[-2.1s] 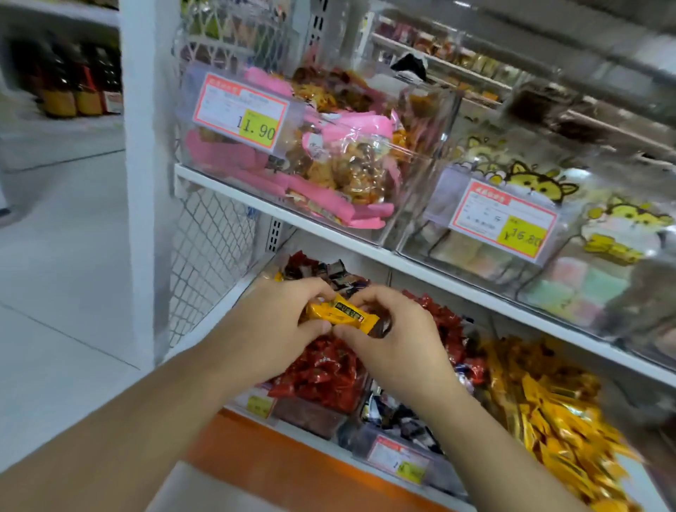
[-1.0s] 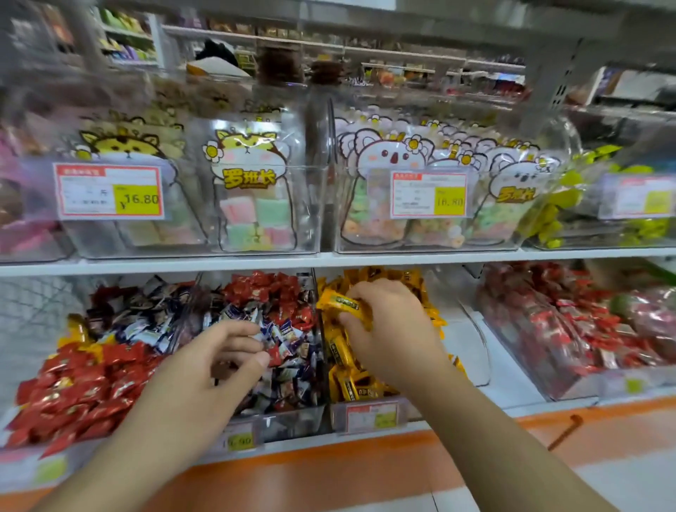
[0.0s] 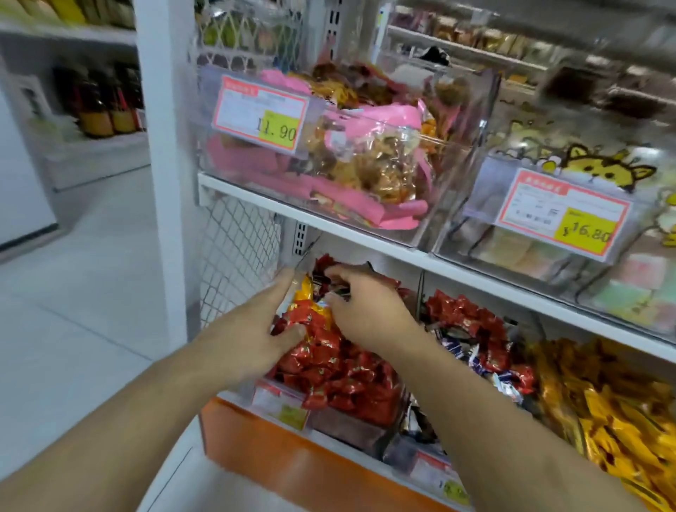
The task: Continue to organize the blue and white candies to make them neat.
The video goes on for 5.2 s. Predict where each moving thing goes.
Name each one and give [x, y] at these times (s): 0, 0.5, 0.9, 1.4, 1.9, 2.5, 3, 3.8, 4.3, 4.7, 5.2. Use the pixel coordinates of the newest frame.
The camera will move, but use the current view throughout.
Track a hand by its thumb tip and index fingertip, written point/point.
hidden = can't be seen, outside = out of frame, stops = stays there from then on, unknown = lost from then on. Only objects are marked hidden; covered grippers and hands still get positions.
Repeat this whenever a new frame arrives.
yellow wrapped candy: [304, 289] [302, 291] [340, 289] [490, 393] hidden hidden hidden hidden hidden hidden hidden
yellow wrapped candy: hidden hidden hidden [315, 308] [315, 308] [315, 308] [315, 308] [409, 355] [635, 410] hidden hidden
left hand: [310, 325]/[295, 258] [304, 316]/[300, 256] [329, 290]/[328, 247] [505, 395]/[484, 390] [533, 411]/[538, 404] [301, 309]/[303, 264] [302, 315]/[294, 280] [425, 375]/[425, 354] [548, 431]/[548, 393] [440, 378]/[451, 354] [286, 315]/[291, 271]
right hand: [331, 291]/[327, 267] [313, 282]/[305, 285] [350, 275]/[349, 276] [494, 415]/[497, 405] [640, 416]/[654, 381] [426, 388]/[419, 348] [332, 311]/[334, 319] [447, 376]/[450, 356] [675, 433]/outside [621, 423]/[618, 387] [375, 380]/[366, 343]

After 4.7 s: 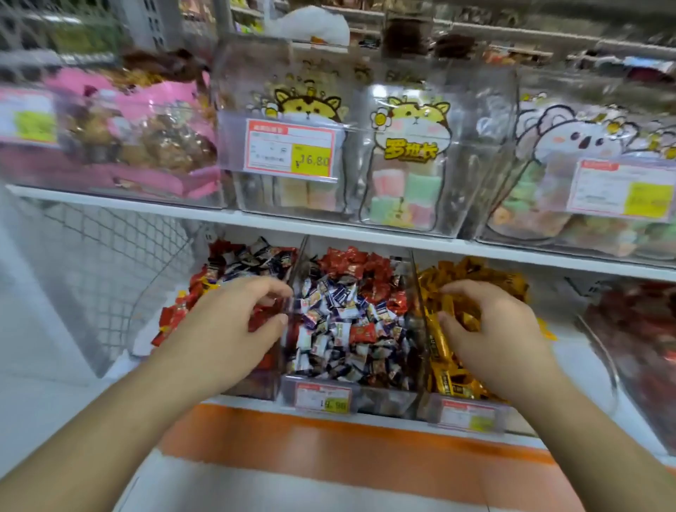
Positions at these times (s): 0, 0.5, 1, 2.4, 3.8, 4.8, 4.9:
yellow wrapped candy: [230, 314] [230, 314] [230, 314] [271, 290] hidden hidden hidden
yellow wrapped candy: hidden hidden hidden hidden [196, 292] [261, 297] [326, 303]
left hand: [286, 317]/[294, 295] [151, 300]/[155, 260] [159, 308]/[165, 256] [251, 303]/[244, 287] [172, 304]/[153, 259] [187, 297]/[189, 256] [204, 296]/[210, 261]
right hand: [441, 314]/[442, 287] [222, 333]/[219, 305] [202, 326]/[200, 301] [244, 279]/[250, 278] [247, 304]/[242, 281] [274, 311]/[270, 291] [336, 319]/[338, 300]

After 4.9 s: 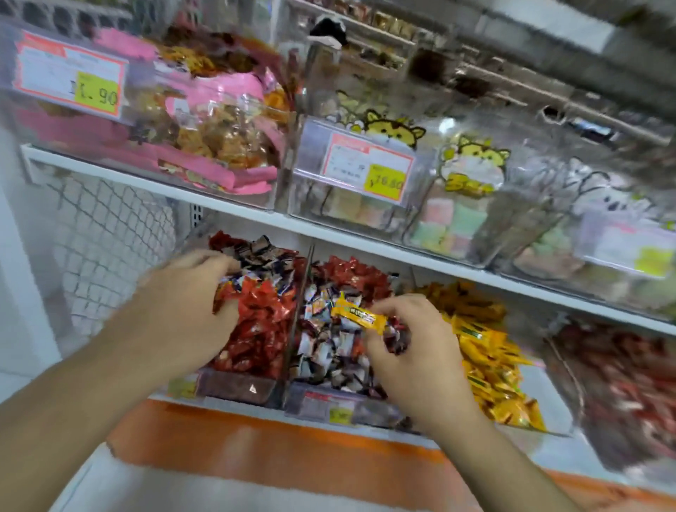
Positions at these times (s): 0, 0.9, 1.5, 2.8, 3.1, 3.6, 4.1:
yellow wrapped candy: hidden [218, 294] [218, 294] [393, 343] [481, 346] hidden hidden
left hand: [237, 294]/[242, 258] [202, 302]/[176, 244] [193, 310]/[174, 242] [385, 338]/[383, 341] [390, 344]/[401, 336] [255, 299]/[264, 277] [187, 325]/[173, 245]
right hand: [367, 331]/[370, 314] [345, 324]/[341, 291] [230, 290]/[225, 282] [404, 357]/[399, 330] [479, 353]/[481, 330] [409, 336]/[404, 318] [218, 290]/[210, 274]

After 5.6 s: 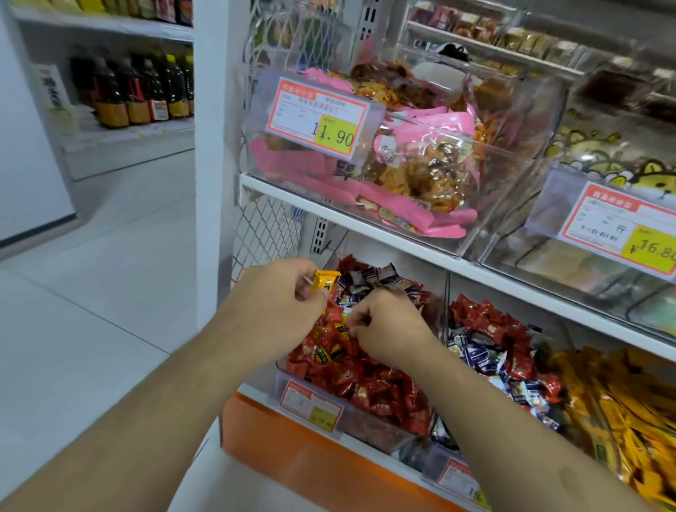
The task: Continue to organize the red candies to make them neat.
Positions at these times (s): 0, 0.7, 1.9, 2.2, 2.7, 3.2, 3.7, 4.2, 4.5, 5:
yellow wrapped candy: [326, 281] [392, 312] hidden hidden hidden hidden hidden hidden hidden hidden
yellow wrapped candy: [344, 325] [422, 359] [420, 358] [396, 350] [363, 340] [337, 332] [341, 325] [591, 413] outside hidden
left hand: [326, 286]/[323, 293] [407, 322]/[403, 317] [553, 428]/[550, 399] [446, 367]/[452, 342] [315, 323]/[310, 282] [324, 320]/[311, 292] [325, 321]/[308, 299] [437, 364]/[445, 335] [490, 409]/[504, 389] [367, 340]/[368, 298]
right hand: [366, 330]/[357, 339] [456, 331]/[445, 340] outside [559, 403]/[551, 374] [342, 330]/[328, 322] [348, 338]/[350, 334] [349, 329]/[348, 328] [569, 410]/[581, 412] [672, 452]/outside [594, 434]/[585, 393]

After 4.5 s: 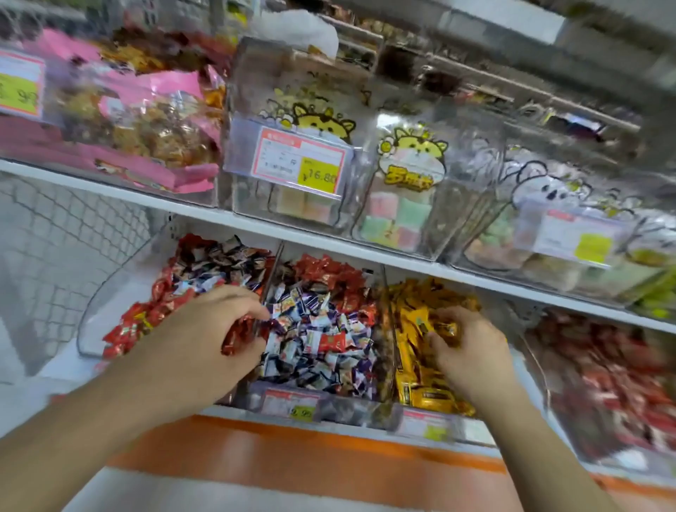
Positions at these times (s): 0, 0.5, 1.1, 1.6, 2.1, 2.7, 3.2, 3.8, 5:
yellow wrapped candy: [149, 329] [149, 329] [149, 329] [153, 312] [295, 316] [448, 326] hidden hidden hidden
left hand: [267, 335]/[277, 316] [169, 304]/[173, 266] [125, 320]/[125, 246] [127, 321]/[128, 244] [184, 309]/[195, 267] [227, 334]/[244, 304] [134, 320]/[123, 253] [130, 302]/[122, 252] [135, 298]/[127, 249]
right hand: [429, 337]/[435, 316] [356, 335]/[355, 306] [151, 321]/[132, 315] [154, 313]/[158, 301] [292, 308]/[298, 300] [430, 319]/[434, 296] [271, 332]/[264, 299] [183, 326]/[165, 313] [165, 337]/[158, 340]

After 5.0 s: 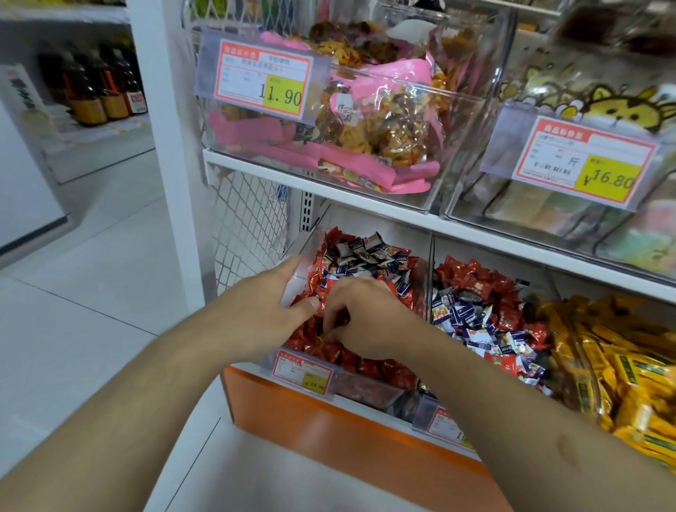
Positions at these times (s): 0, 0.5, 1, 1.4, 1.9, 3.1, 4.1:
yellow wrapped candy: [326, 339] [365, 294] [533, 335] hidden hidden hidden hidden
left hand: [322, 295]/[308, 244] [372, 302]/[371, 289] [527, 351]/[510, 340] [472, 344]/[479, 332] [331, 308]/[345, 290] [358, 290]/[364, 269] [358, 318]/[370, 288]
right hand: [332, 333]/[328, 336] [379, 281]/[382, 285] [534, 362]/[535, 339] [643, 360]/[658, 323] [462, 360]/[453, 299] [422, 342]/[408, 300] [421, 342]/[411, 300]

